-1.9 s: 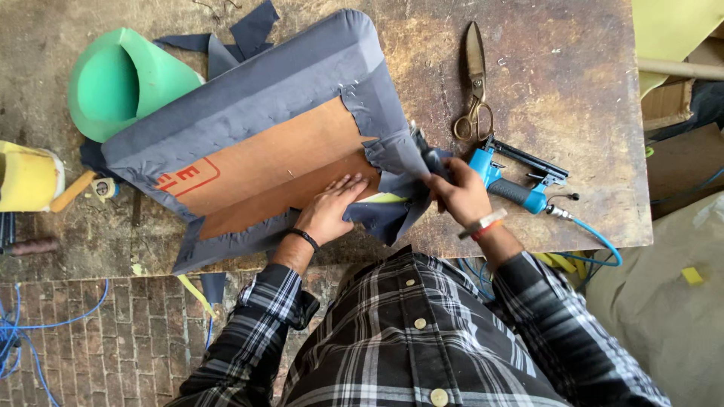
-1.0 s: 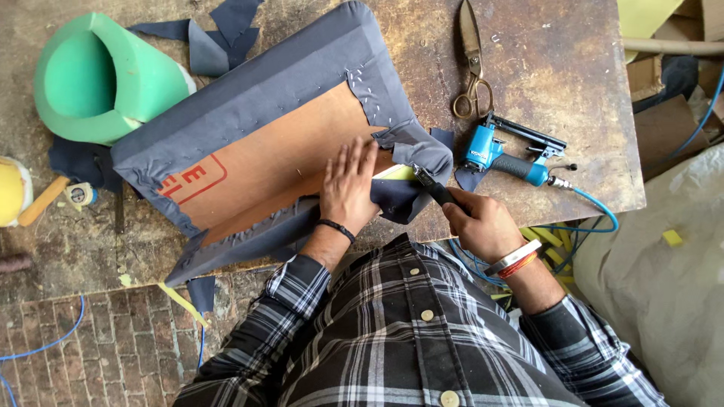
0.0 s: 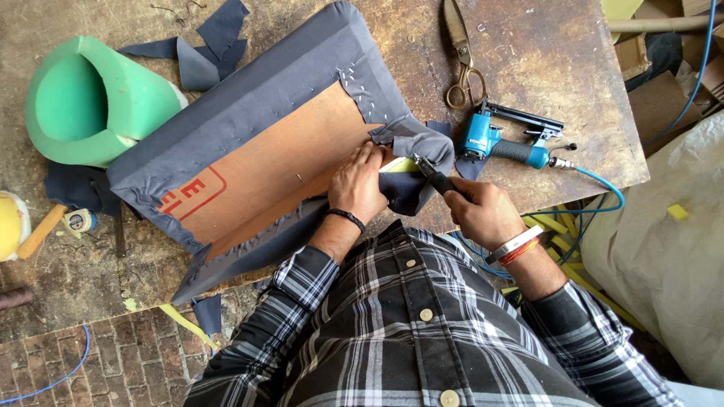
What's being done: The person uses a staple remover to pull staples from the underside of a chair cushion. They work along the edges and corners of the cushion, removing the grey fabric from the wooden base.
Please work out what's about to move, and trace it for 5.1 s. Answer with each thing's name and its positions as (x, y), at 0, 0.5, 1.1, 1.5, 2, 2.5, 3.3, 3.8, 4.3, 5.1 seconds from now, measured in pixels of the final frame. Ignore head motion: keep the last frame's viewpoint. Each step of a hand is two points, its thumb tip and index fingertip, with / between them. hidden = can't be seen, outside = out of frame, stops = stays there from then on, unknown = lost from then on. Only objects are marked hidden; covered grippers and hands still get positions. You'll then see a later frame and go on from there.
grey upholstered chair cushion with wooden base: (288, 156) (284, 156) (282, 159) (283, 157) (286, 149) (282, 148) (273, 159) (273, 159) (272, 165) (299, 187)
black-handled staple remover pliers: (438, 180) (439, 179) (438, 173) (428, 162) (423, 159) (411, 147) (437, 107) (448, 94) (449, 129) (357, 249)
left hand: (377, 193)/(375, 145) (377, 187)/(378, 152) (380, 186)/(381, 155) (378, 178)/(374, 154) (368, 169)/(365, 151) (363, 157)/(363, 141) (378, 187)/(374, 145) (374, 195)/(377, 150) (343, 224)/(304, 188) (308, 239)/(309, 224)
right hand: (448, 193)/(446, 184) (451, 193)/(446, 197) (446, 184)/(455, 195) (439, 186)/(440, 174) (439, 168)/(434, 179) (417, 169)/(426, 147) (431, 136)/(448, 106) (431, 125)/(449, 106) (436, 155)/(446, 140) (364, 260)/(367, 242)

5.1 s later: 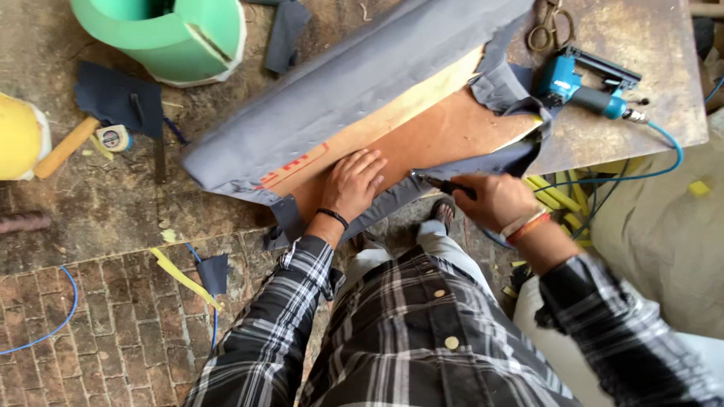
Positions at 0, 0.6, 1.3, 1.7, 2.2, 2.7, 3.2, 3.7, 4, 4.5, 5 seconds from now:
grey upholstered chair cushion with wooden base: (379, 119) (382, 116) (386, 105) (389, 104) (375, 99) (376, 107) (386, 106) (387, 108) (383, 110) (363, 102) (356, 102)
black-handled staple remover pliers: (445, 185) (437, 170) (434, 161) (426, 170) (463, 162) (448, 166) (430, 159) (441, 159) (439, 161) (423, 162) (435, 160)
left hand: (381, 177)/(384, 160) (371, 169)/(381, 158) (372, 168)/(379, 157) (368, 171)/(379, 160) (365, 165)/(375, 154) (393, 191)/(373, 151) (372, 194)/(354, 157) (377, 201)/(353, 159) (375, 200)/(350, 158) (367, 199)/(343, 156) (362, 195)/(339, 152)
right hand: (456, 195)/(454, 179) (447, 174)/(450, 177) (443, 162)/(442, 166) (425, 170)/(415, 160) (474, 167)/(469, 154) (458, 174)/(453, 161) (443, 164)/(450, 161) (450, 165)/(441, 153) (443, 167)/(435, 156) (435, 167)/(429, 160) (443, 170)/(437, 152)

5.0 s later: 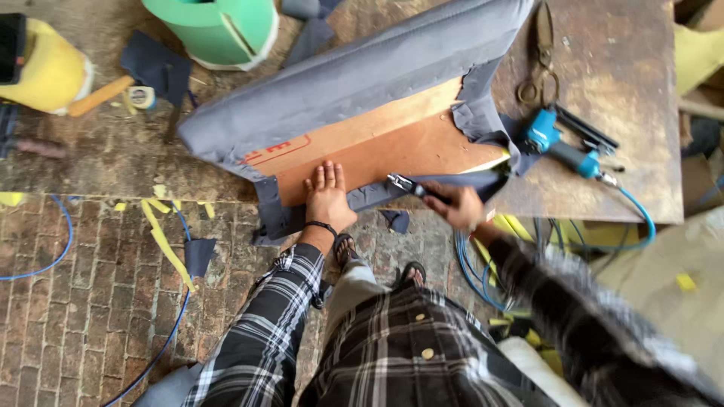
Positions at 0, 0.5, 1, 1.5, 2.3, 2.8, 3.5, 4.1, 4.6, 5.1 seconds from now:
grey upholstered chair cushion with wooden base: (362, 124) (361, 112) (350, 135) (336, 130) (345, 128) (355, 120) (350, 114) (350, 115) (344, 124) (346, 117)
black-handled staple remover pliers: (416, 189) (414, 209) (400, 220) (392, 208) (401, 176) (405, 188) (404, 178) (426, 207) (394, 193) (393, 181)
left hand: (348, 208)/(337, 164) (345, 195)/(351, 147) (295, 127)/(290, 70) (355, 92)/(354, 5) (380, 16)/outside (375, 63)/(401, 29) (368, 54)/(392, 26) (365, 78)/(373, 81) (363, 82)/(366, 86) (362, 64)/(390, 29)
right hand: (422, 199)/(420, 183) (424, 214)/(418, 216) (396, 233)/(408, 231) (381, 216)/(401, 203) (398, 191)/(404, 195) (403, 201)/(409, 192) (401, 189)/(406, 184) (423, 207)/(435, 202) (391, 204)/(396, 194) (396, 190)/(399, 190)

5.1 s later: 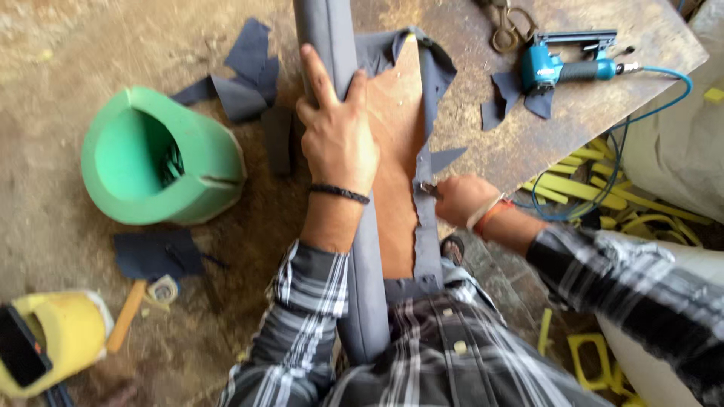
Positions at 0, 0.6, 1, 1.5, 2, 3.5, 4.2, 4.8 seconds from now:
grey upholstered chair cushion with wooden base: (371, 175) (379, 171) (381, 180) (356, 176) (363, 174) (363, 169) (335, 174) (350, 173)
black-handled staple remover pliers: (431, 190) (442, 190) (441, 191) (441, 193) (434, 178) (431, 181) (418, 177) (428, 193)
left hand: (351, 117)/(358, 68) (356, 115)/(361, 63) (353, 119)/(361, 70) (339, 127)/(332, 66) (337, 115)/(341, 64) (341, 116)/(347, 64) (323, 131)/(306, 69) (329, 117)/(321, 62)
right hand: (443, 197)/(441, 193) (447, 201)/(442, 182) (445, 201)/(446, 181) (447, 206)/(444, 187) (442, 188)/(447, 183) (440, 196)/(437, 180) (420, 195)/(420, 167) (435, 204)/(431, 192)

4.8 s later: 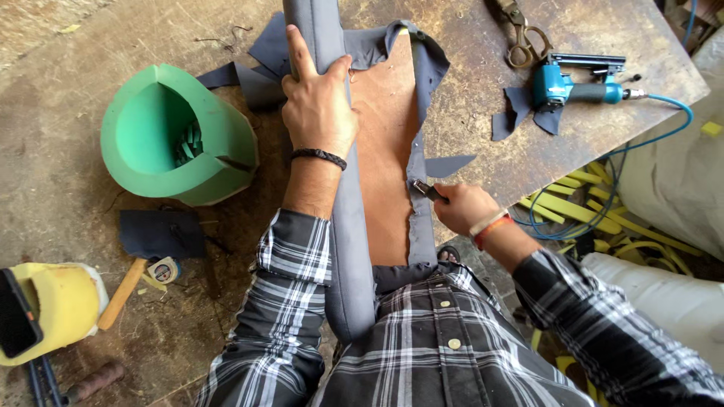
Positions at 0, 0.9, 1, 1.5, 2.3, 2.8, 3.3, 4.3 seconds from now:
black-handled staple remover pliers: (431, 192) (435, 188) (433, 187) (426, 192) (425, 196) (462, 169) (435, 203) (433, 203)
left hand: (347, 111)/(345, 59) (341, 109)/(343, 61) (343, 109)/(347, 62) (360, 105)/(366, 62) (351, 98)/(359, 56) (339, 120)/(336, 68) (339, 104)/(344, 61) (361, 112)/(362, 64)
right hand: (437, 202)/(433, 192) (447, 190)/(439, 190) (446, 189)/(439, 189) (444, 208)/(445, 206) (428, 203)/(427, 191) (455, 187)/(457, 174) (439, 212)/(439, 202) (447, 216)/(443, 201)

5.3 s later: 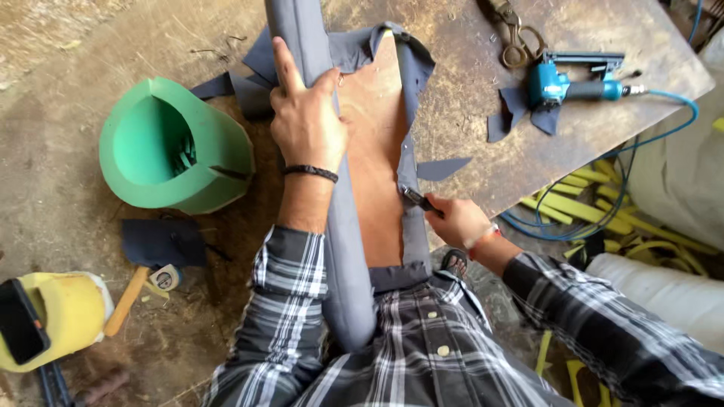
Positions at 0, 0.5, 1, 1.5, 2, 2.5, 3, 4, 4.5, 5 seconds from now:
grey upholstered chair cushion with wooden base: (353, 170) (345, 169) (355, 171) (367, 168) (360, 170) (345, 165) (340, 162) (343, 158) (342, 160) (318, 142)
black-handled staple remover pliers: (422, 202) (443, 210) (432, 211) (424, 209) (426, 217) (429, 215) (423, 216) (422, 218) (428, 221) (404, 204)
left hand: (338, 118)/(339, 72) (331, 120)/(322, 70) (333, 109)/(337, 68) (349, 117)/(353, 73) (339, 120)/(342, 77) (352, 128)/(330, 84) (360, 122)/(323, 86) (345, 101)/(326, 99) (330, 112)/(328, 101) (318, 148)/(343, 162)
right hand: (431, 215)/(431, 199) (455, 220)/(457, 205) (440, 219)/(437, 208) (436, 219)/(441, 219) (433, 230)/(432, 225) (434, 226)/(434, 211) (428, 228)/(428, 211) (428, 231)/(429, 213) (432, 236)/(433, 211) (408, 219)/(410, 195)

